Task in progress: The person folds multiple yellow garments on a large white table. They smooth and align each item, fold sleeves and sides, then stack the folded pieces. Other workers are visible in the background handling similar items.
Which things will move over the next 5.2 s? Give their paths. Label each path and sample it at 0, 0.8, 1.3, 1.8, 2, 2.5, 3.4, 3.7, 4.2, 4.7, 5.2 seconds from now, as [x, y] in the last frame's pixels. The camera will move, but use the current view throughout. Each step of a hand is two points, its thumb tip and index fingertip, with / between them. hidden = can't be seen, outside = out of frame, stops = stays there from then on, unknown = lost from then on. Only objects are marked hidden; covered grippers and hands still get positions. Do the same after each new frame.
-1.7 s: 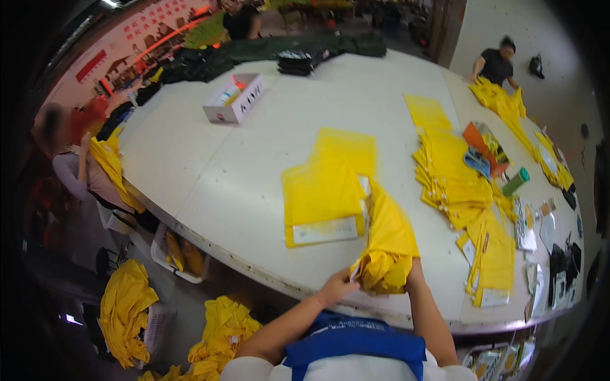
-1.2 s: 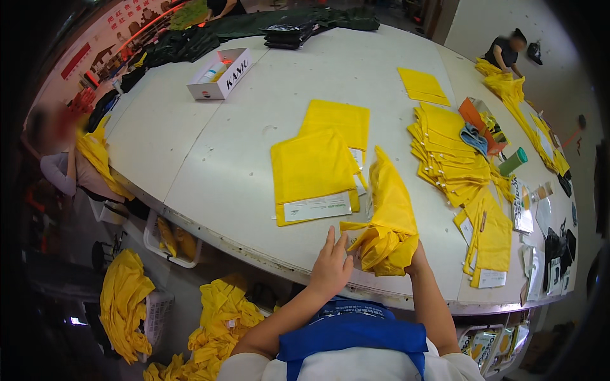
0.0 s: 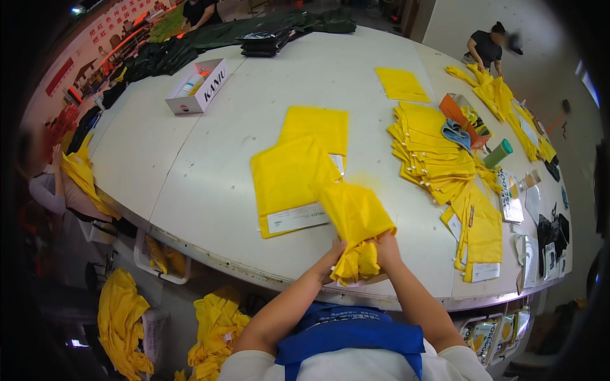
yellow zippered pouch: [358, 212] [345, 230] [347, 235] [347, 236] [356, 238] [364, 264] [377, 278] [381, 276] [383, 280] [387, 282] [392, 284]
folded yellow raincoat: [356, 263] [345, 283] [342, 288] [348, 288] [350, 290] [330, 252] [353, 264] [359, 264] [364, 262] [369, 264] [366, 269]
left hand: [344, 239]/[360, 235] [338, 263]/[352, 267] [334, 262]/[348, 269] [336, 289]/[323, 268] [337, 293]/[329, 277] [318, 233]/[311, 225] [341, 256]/[343, 255] [349, 263]/[343, 250] [353, 264]/[352, 260] [355, 260]/[356, 257] [377, 265]/[383, 263]
right hand: [367, 238]/[373, 229] [341, 248]/[343, 230] unknown

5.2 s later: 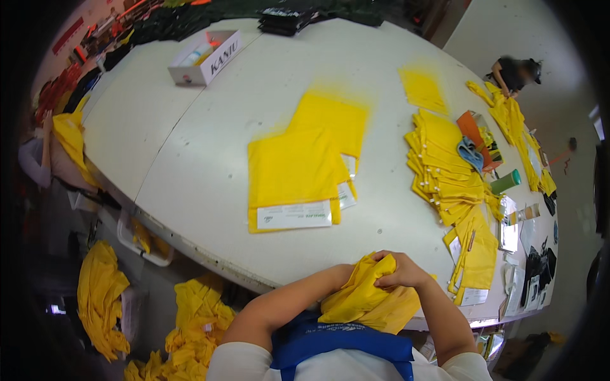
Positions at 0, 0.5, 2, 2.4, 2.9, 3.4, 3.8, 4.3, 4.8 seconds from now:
yellow zippered pouch: [389, 305] [393, 299] [381, 295] [379, 290] [391, 282] [389, 281] [393, 275] [392, 273] [384, 276]
folded yellow raincoat: [364, 286] [368, 276] [349, 278] [351, 281] [349, 272] [351, 269] [352, 261] [360, 257] [348, 264]
left hand: [377, 283]/[382, 281] [346, 272]/[347, 264] [338, 254]/[338, 251] [346, 258]/[346, 254] [331, 278]/[334, 277] [327, 283]/[324, 279] [326, 284]/[322, 281] [331, 276]/[327, 273] [322, 307]/[323, 299]
right hand: [375, 283]/[373, 263] [388, 257]/[380, 246] [357, 257]/[359, 251] [360, 248]/[368, 239] [339, 303]/[342, 279] [334, 295]/[339, 276] [340, 271]/[348, 255] [345, 301]/[345, 288] [475, 241]/[483, 242]

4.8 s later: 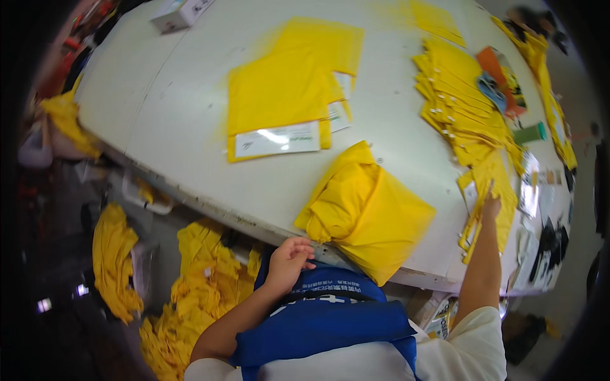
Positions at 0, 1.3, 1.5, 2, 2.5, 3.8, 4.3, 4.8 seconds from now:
yellow zippered pouch: [383, 221] [383, 221] [383, 221] [372, 222] [372, 210] [355, 210] [351, 212] [347, 232]
folded yellow raincoat: [340, 198] [340, 198] [340, 198] [345, 197] [344, 185] [327, 194] [318, 201] [325, 218]
pink thread snips: [491, 188] [325, 247] [322, 246] [443, 173] stops
left hand: [308, 250]/[310, 240] [318, 250]/[319, 252] [310, 248]/[311, 248] [317, 210]/[317, 209] [321, 218]/[316, 219] [309, 226]/[303, 212] [305, 225]/[294, 202] [316, 211]/[305, 195]
right hand: [492, 192]/[500, 196] [342, 252]/[328, 238] [346, 247]/[334, 237] [361, 223]/[363, 206] [326, 228]/[325, 218] [325, 239]/[317, 231] [314, 220]/[314, 203] [328, 194]/[339, 172]

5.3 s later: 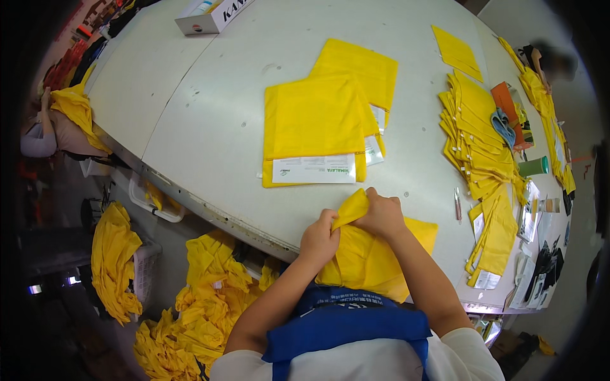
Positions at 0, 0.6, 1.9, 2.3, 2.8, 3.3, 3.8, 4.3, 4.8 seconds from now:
yellow zippered pouch: [378, 252] [396, 237] [431, 240] [436, 240] [441, 242] [435, 250] [431, 253] [432, 254] [433, 249]
folded yellow raincoat: [355, 243] [361, 221] hidden [414, 221] hidden hidden hidden hidden [418, 225]
left hand: [342, 228]/[335, 219] [348, 225]/[340, 222] [398, 227]/[394, 222] [381, 239]/[380, 230] [390, 246]/[387, 243] [387, 237]/[385, 234] [388, 236]/[385, 233] [390, 238]/[387, 235] [375, 261]/[371, 259]
right hand: [350, 222]/[369, 203] [359, 248]/[361, 227] [397, 260]/[404, 253] [383, 258]/[400, 240] [385, 256]/[396, 239] [376, 283]/[377, 278] [370, 281]/[370, 277] [386, 271]/[387, 263] [391, 256]/[391, 252]

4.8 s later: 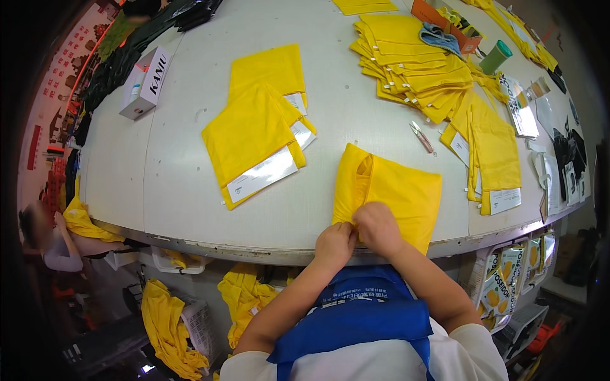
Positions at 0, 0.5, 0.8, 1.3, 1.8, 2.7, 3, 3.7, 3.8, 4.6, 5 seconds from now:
yellow zippered pouch: [389, 198] [385, 200] [382, 203] [384, 207] [388, 205] [412, 216] [567, 278] [538, 188] [534, 183] hidden hidden
yellow hooded raincoat: [245, 293] [245, 293] [245, 293] [245, 293] [245, 293] [245, 293] [245, 293] [245, 293] [245, 293] [245, 293] [250, 325]
left hand: [354, 234]/[349, 234] [353, 242]/[347, 242] [349, 243]/[344, 239] [346, 182]/[344, 181] [361, 202]/[339, 180] [353, 208]/[348, 195] [480, 283]/[485, 240] [374, 255]/[371, 243] [358, 265]/[355, 255] [254, 307]/[242, 308] [287, 327]/[283, 318]
right hand: [361, 223]/[357, 219] [364, 172]/[361, 169] [363, 169]/[363, 165] [407, 186]/[414, 167] [404, 209]/[416, 184] [372, 233]/[399, 203] [481, 277]/[497, 237] [539, 219]/[536, 216] [532, 214]/[534, 214] [339, 226]/[335, 212] [292, 294]/[287, 280]

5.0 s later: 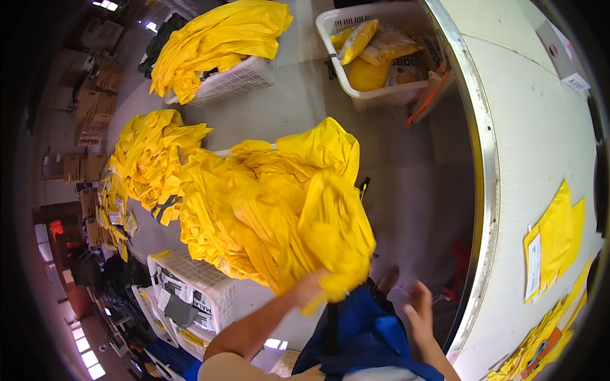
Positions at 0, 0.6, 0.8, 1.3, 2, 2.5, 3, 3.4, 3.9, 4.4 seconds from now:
yellow hooded raincoat: [310, 224] hidden hidden hidden [589, 259] hidden [588, 265] [580, 253] [571, 250] [579, 269]
left hand: [332, 288]/[341, 274] [303, 320]/[316, 278] unknown

